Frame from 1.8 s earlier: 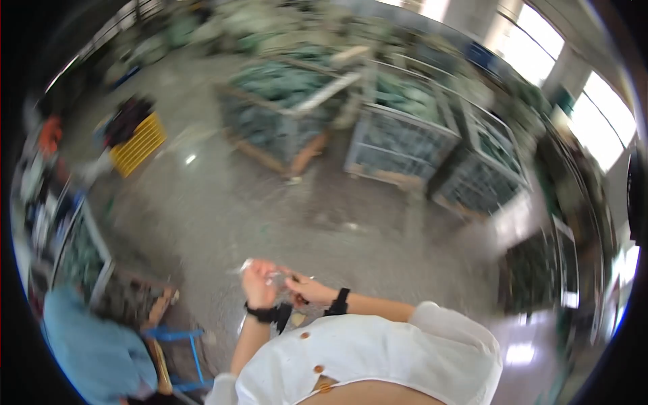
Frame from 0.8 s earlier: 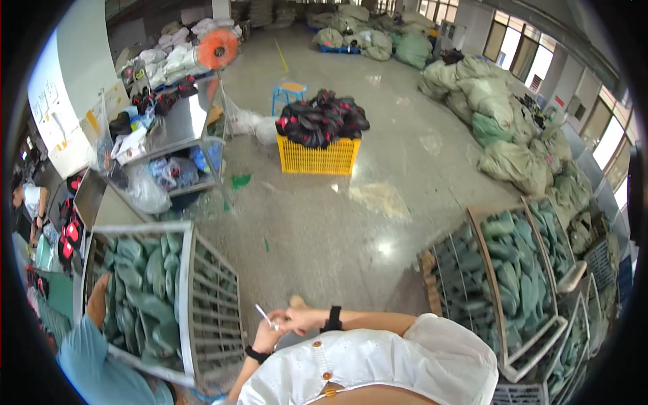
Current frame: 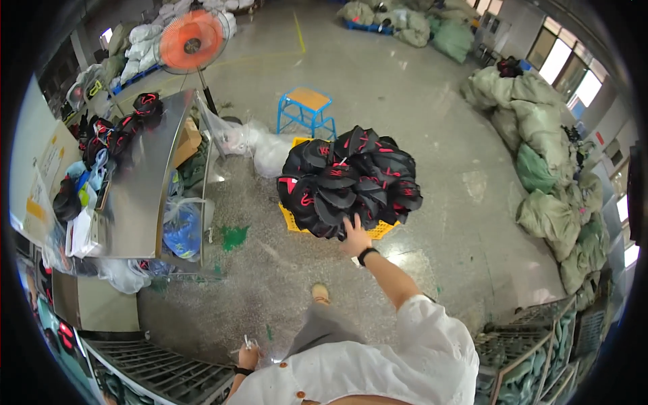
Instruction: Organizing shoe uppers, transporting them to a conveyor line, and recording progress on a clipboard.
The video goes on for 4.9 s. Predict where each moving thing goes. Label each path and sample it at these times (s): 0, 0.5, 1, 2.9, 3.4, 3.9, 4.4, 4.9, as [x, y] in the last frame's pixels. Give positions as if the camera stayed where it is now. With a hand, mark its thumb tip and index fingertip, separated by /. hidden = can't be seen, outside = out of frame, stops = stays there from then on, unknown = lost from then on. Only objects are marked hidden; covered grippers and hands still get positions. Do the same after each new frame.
strung bundle of black and red shoe uppers: [339, 190] [335, 180] [256, 65] [112, 193] [64, 146] [78, 124] [151, 150] [146, 150]
bunch of white strings: [248, 345] [244, 350] [215, 289] [146, 254] [92, 215] [73, 199] [139, 228] [126, 163]
left hand: [258, 350]/[259, 351] [253, 353]/[247, 353] [220, 292]/[221, 295] [147, 244]/[143, 243] [100, 202]/[87, 212] [76, 198]/[67, 184] [132, 221]/[138, 226] [137, 169]/[131, 157]
right hand: [343, 247]/[347, 218] [356, 163]/[358, 161] outside [140, 204]/[142, 211] [74, 109]/[62, 139] [115, 115]/[106, 113] [190, 116]/[178, 136] [191, 129]/[186, 147]

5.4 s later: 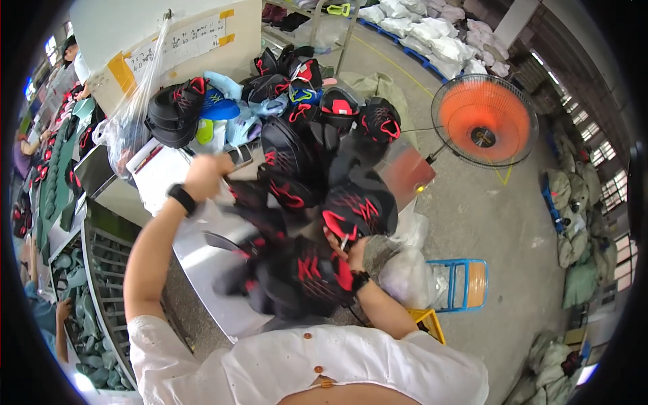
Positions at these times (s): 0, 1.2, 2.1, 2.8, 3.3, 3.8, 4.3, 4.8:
strung bundle of black and red shoe uppers: [304, 223] [273, 224] [269, 219] [277, 218] [280, 206] [282, 215] [286, 218] [281, 213]
bunch of white strings: hidden [254, 265] [222, 221] [232, 187] [212, 178] [211, 205] [225, 187] [229, 174]
left hand: [221, 181]/[227, 173] [263, 291]/[267, 269] [224, 233]/[224, 224] [227, 202]/[232, 188] [233, 178]/[234, 167] [216, 205]/[216, 208] [234, 181]/[234, 174] [237, 175]/[233, 181]
right hand: [368, 227]/[331, 227] [321, 245]/[316, 238] [272, 222]/[263, 199] [260, 152]/[251, 151] [296, 145]/[292, 143] [307, 148]/[307, 146] [300, 148]/[298, 149] [273, 180]/[276, 175]

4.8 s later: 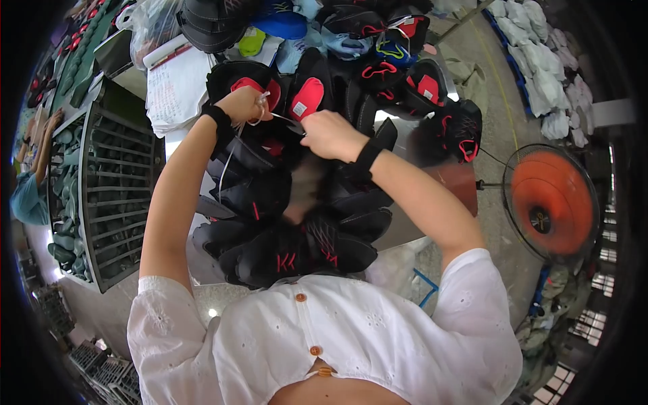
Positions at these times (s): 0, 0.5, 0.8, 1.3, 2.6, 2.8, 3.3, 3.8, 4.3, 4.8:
strung bundle of black and red shoe uppers: [299, 182] [294, 187] [292, 182] [306, 185] [308, 176] [314, 176] [300, 180] [365, 150] [351, 152] [351, 152]
stack of black and red shoe uppers: hidden hidden hidden hidden hidden hidden hidden [216, 202] [211, 196] [238, 205]
bunch of white strings: [258, 106] [252, 103] [254, 101] [319, 96] [371, 117] [367, 112] [265, 263] [201, 255] [175, 240] [198, 227]
small black thread snips: hidden [272, 118] [278, 125] [357, 97] hidden hidden hidden hidden hidden hidden
white tie string: [286, 118] [275, 109] [279, 109] hidden [415, 120] [418, 136] [345, 211] [291, 263] [287, 274] [287, 274]
left hand: [267, 113]/[259, 117] [266, 110]/[264, 108] [261, 104]/[262, 110] [342, 85]/[334, 87] [365, 123]/[358, 118] [371, 115]/[374, 98] [286, 272]/[299, 255] [210, 261]/[228, 255] [194, 239]/[160, 223] [216, 252]/[202, 209]
right hand: [306, 140]/[313, 135] [268, 129]/[271, 127] [278, 134]/[280, 136] [336, 100]/[332, 104] [519, 129]/[526, 108] [470, 154]/[468, 146] [306, 225]/[302, 216] [343, 256]/[342, 255] [297, 203]/[286, 194] [259, 167]/[261, 134]

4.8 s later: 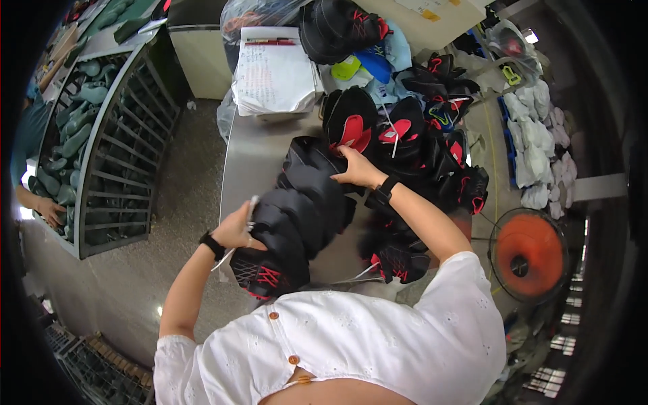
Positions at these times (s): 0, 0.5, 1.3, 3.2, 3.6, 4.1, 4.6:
strung bundle of black and red shoe uppers: [403, 192] [403, 192] [403, 192] [403, 192] [403, 192] [409, 203] [369, 218]
stack of black and red shoe uppers: [299, 208] [317, 229] [129, 142] outside stops
bunch of white strings: [249, 218] [271, 206] [82, 180] outside [346, 52] [371, 156] [355, 162]
small black thread snips: hidden hidden hidden outside [300, 199] hidden hidden
white tie string: [359, 274] [359, 274] [359, 274] [359, 274] [359, 274] [373, 272] [406, 326]
left hand: [264, 248]/[256, 201] [280, 239]/[298, 196] [92, 195]/[91, 155] outside [351, 56]/[374, 55] [393, 155]/[392, 151] [376, 156]/[375, 159]
right hand: [331, 180]/[336, 151] [359, 182]/[353, 173] [132, 101]/[144, 83] outside [296, 197]/[309, 193] [351, 278]/[365, 285] [409, 319]/[410, 312]

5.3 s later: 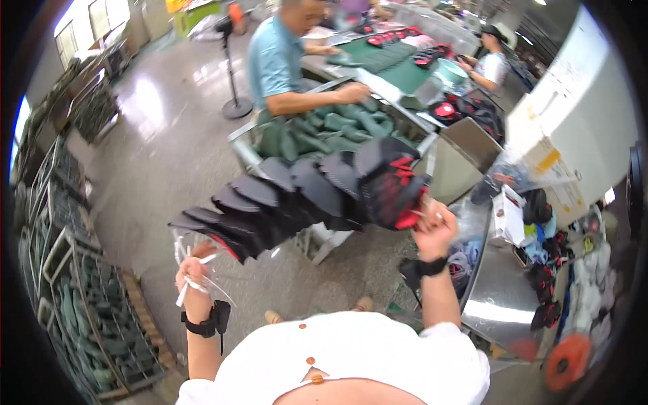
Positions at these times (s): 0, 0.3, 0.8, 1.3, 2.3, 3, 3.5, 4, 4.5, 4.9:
strung bundle of black and red shoe uppers: [309, 197] [169, 233] [128, 192] [133, 131] [177, 59] outside [320, 13] [317, 13] [317, 13] hidden
bunch of white strings: [194, 278] [143, 280] [122, 232] [127, 147] [163, 71] outside [320, 15] outside [231, 4] [193, 36]
small black thread snips: hidden hidden hidden hidden hidden hidden hidden hidden [217, 21] [186, 43]
white tie string: [418, 213] [222, 189] [153, 157] [144, 110] [191, 56] outside [300, 9] outside [223, 17] [190, 44]
left hand: [194, 263]/[203, 270] [131, 268]/[139, 271] [118, 224]/[123, 228] [128, 142]/[130, 146] [164, 69]/[166, 70] outside [321, 14]/[323, 15] outside [230, 3]/[229, 4] [192, 34]/[191, 37]
right hand: [443, 207]/[442, 221] [238, 164]/[247, 176] [162, 175]/[166, 175] [157, 111]/[160, 113] [188, 54]/[189, 57] outside [296, 17]/[296, 19] [271, 11]/[275, 11] [218, 20]/[222, 22] [189, 42]/[191, 43]

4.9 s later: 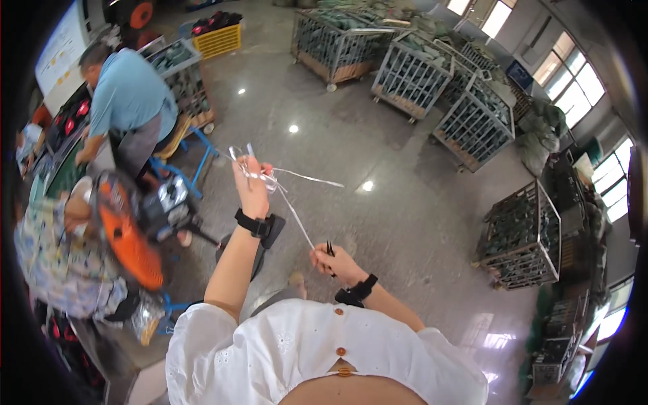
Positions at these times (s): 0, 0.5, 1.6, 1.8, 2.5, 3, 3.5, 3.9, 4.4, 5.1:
bunch of white strings: [258, 174] [356, 138] [275, 39] [255, 33] [211, 22] [184, 17] [173, 22] [171, 26] [160, 38] hidden
small black thread snips: [330, 253] [371, 102] [275, 34] [257, 29] [213, 19] [189, 14] [189, 19] [189, 21] [189, 25] [189, 27]
left hand: [257, 159]/[260, 160] [358, 145]/[356, 151] [277, 46]/[275, 43] [259, 33]/[259, 34] [211, 21]/[210, 21] [182, 18]/[181, 19] [172, 26]/[172, 25] [170, 23]/[170, 25] [161, 37]/[161, 37] [155, 55]/[154, 57]
right hand: [317, 250]/[312, 256] [365, 101]/[364, 109] [274, 35]/[272, 32] [256, 30]/[253, 28] [211, 20]/[212, 22] [186, 15]/[186, 16] [172, 22]/[172, 22] [171, 29]/[171, 28] [187, 26]/[187, 27] [187, 29]/[187, 30]

